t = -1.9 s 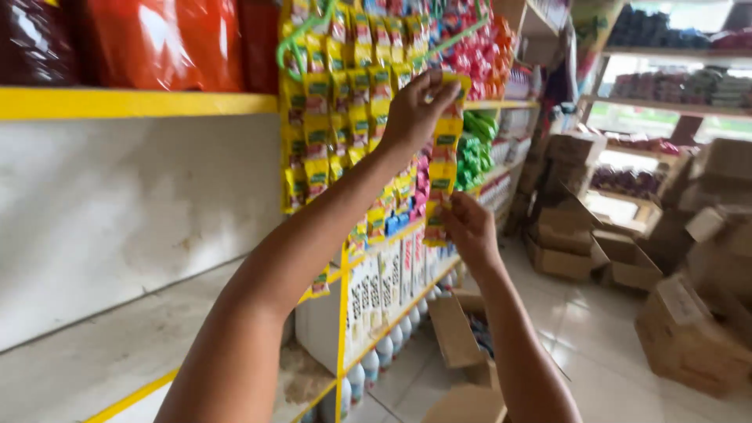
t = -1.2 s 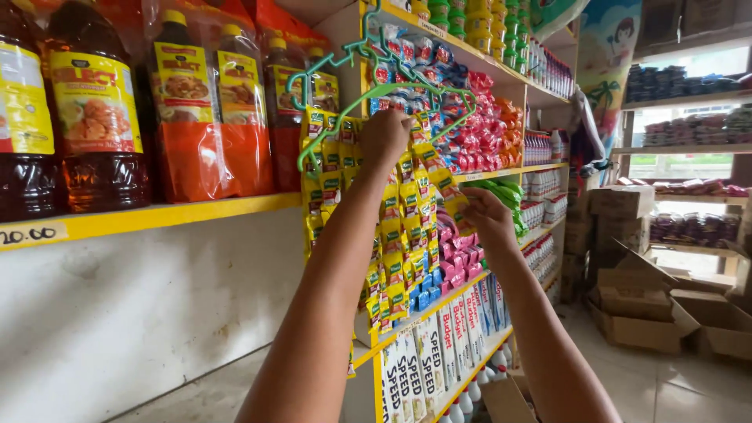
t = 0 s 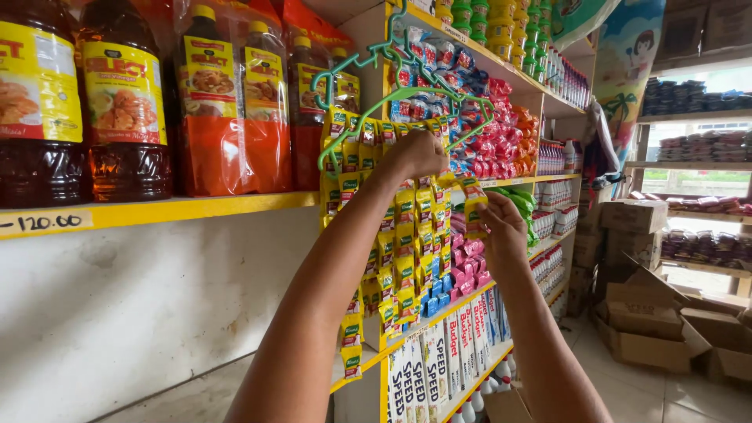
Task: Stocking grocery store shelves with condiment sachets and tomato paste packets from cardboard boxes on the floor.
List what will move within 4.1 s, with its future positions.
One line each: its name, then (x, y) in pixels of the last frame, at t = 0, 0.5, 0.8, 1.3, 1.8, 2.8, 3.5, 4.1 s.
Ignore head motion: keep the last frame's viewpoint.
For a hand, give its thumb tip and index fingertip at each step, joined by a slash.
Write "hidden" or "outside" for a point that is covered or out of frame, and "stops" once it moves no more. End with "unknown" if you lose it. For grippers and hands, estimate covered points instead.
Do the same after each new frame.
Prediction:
yellow seasoning sachet strip: (469, 192) (497, 195) (470, 179) (456, 185) (443, 228) hidden hidden hidden
left hand: (440, 161)/(436, 168) (452, 190)/(468, 167) (447, 140)/(445, 142) (424, 145)/(432, 143) (441, 186)/(439, 173) outside outside outside
right hand: (483, 204)/(484, 194) (510, 212)/(514, 198) (481, 205)/(484, 194) (472, 203)/(474, 192) (461, 291)/(463, 282) outside outside outside

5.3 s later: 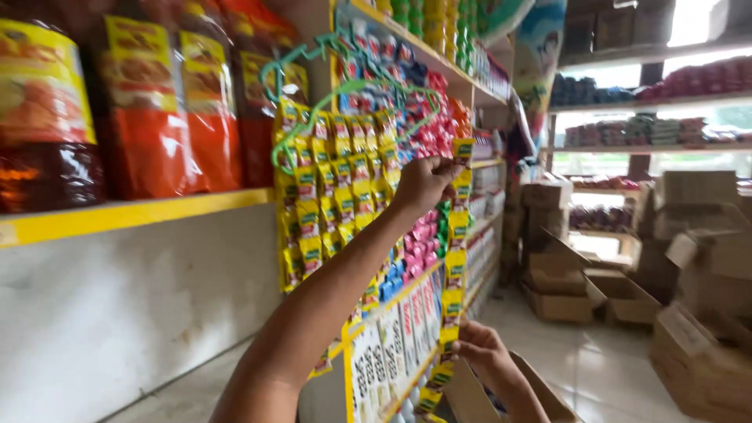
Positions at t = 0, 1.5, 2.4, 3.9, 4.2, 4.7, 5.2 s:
yellow seasoning sachet strip: (456, 253) (459, 146) (408, 210) (423, 201) (410, 212) (405, 255) hidden
left hand: (460, 168)/(461, 170) (437, 142)/(427, 125) (409, 139)/(406, 137) (401, 108)/(406, 108) (380, 118)/(377, 118) (440, 175)/(440, 175) outside
right hand: (452, 341)/(443, 332) (487, 100)/(488, 93) (413, 235)/(412, 233) (435, 245)/(434, 231) (430, 242)/(430, 227) (428, 317)/(428, 300) outside

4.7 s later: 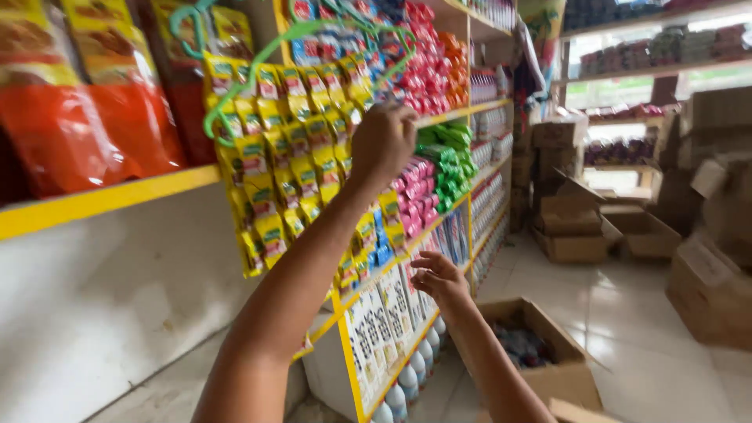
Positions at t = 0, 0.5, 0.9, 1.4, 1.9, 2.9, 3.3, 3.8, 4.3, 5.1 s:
green tomato paste pouch: hidden outside outside outside outside (599, 418) (594, 422) (479, 386) (233, 396) (218, 304)
left hand: (413, 120)/(413, 120) outside outside outside outside outside outside (451, 391)/(450, 386) (228, 407)/(221, 403) (202, 330)/(209, 324)
right hand: (421, 271)/(420, 254) outside/(546, 409) outside outside outside outside outside (513, 390)/(508, 380) (281, 372)/(274, 364) (258, 308)/(262, 306)

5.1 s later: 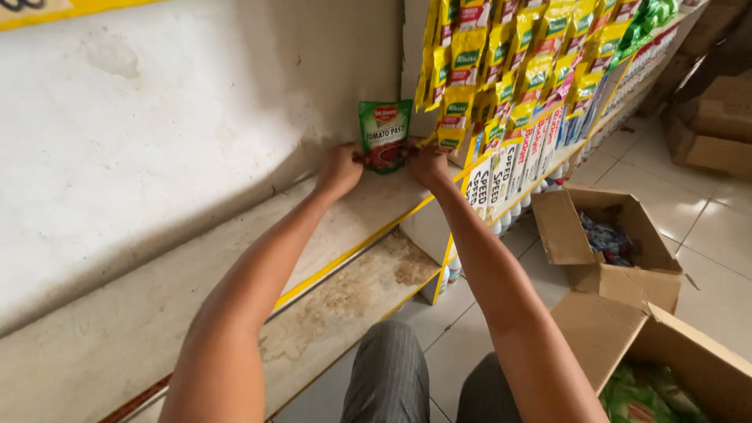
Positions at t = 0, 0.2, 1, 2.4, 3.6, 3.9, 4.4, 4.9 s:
green tomato paste pouch: (385, 136) (385, 125) (383, 116) (377, 116) stops
left hand: (360, 158)/(365, 154) (360, 149)/(363, 144) (366, 142)/(367, 143) (472, 295)/(462, 284) (643, 412)/(662, 401) (636, 411)/(651, 389) outside outside
right hand: (406, 151)/(409, 149) (405, 139)/(407, 138) (406, 134)/(421, 129) (520, 283)/(525, 278) (644, 422)/(646, 417) outside outside outside

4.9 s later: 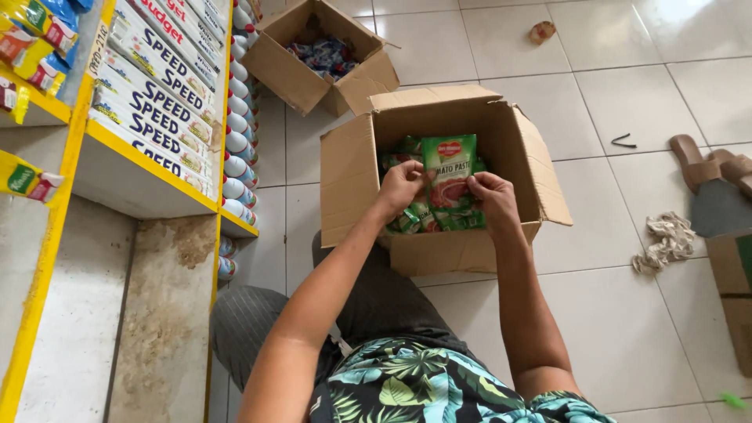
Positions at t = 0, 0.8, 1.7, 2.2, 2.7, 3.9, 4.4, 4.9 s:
green tomato paste pouch: (449, 172) (36, 265) outside outside outside outside outside outside
left hand: (432, 172)/(432, 175) (66, 238)/(54, 232) outside outside outside outside outside outside
right hand: (470, 176)/(465, 182) (192, 156)/(177, 150) outside outside outside outside outside outside

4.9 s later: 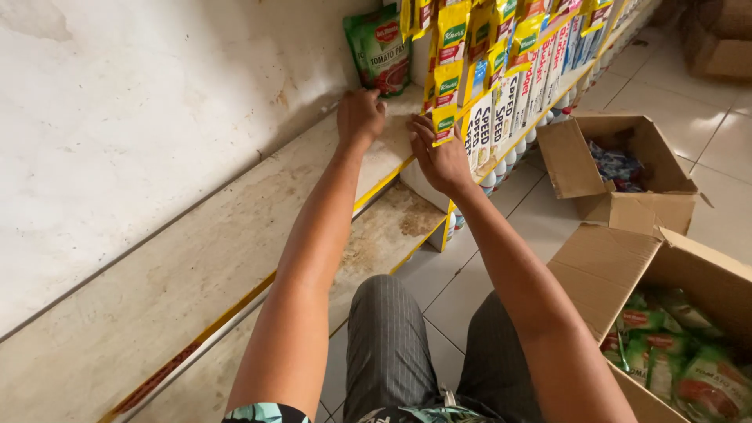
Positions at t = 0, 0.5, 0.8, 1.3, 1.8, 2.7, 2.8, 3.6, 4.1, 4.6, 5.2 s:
green tomato paste pouch: (710, 385) (710, 385) (710, 385) (710, 385) (666, 379) (741, 329) (733, 326) (623, 178) (337, 103) (374, 53) (373, 40)
left hand: (384, 101)/(377, 91) (392, 132)/(377, 123) (479, 227)/(472, 221) (649, 288)/(633, 283) (656, 338)/(641, 330) (674, 322)/(671, 320) (664, 318)/(662, 315) (530, 173)/(538, 161) (326, 120)/(319, 121) (357, 77)/(354, 74) (365, 78)/(366, 72)
right hand: (414, 137)/(409, 125) (432, 182)/(437, 157) (475, 213)/(477, 213) (653, 294)/(652, 287) (670, 358)/(666, 351) (745, 340)/(739, 340) (737, 341)/(732, 342) (596, 180)/(594, 169) (370, 106)/(367, 109) (406, 73)/(404, 71) (410, 71)/(412, 60)

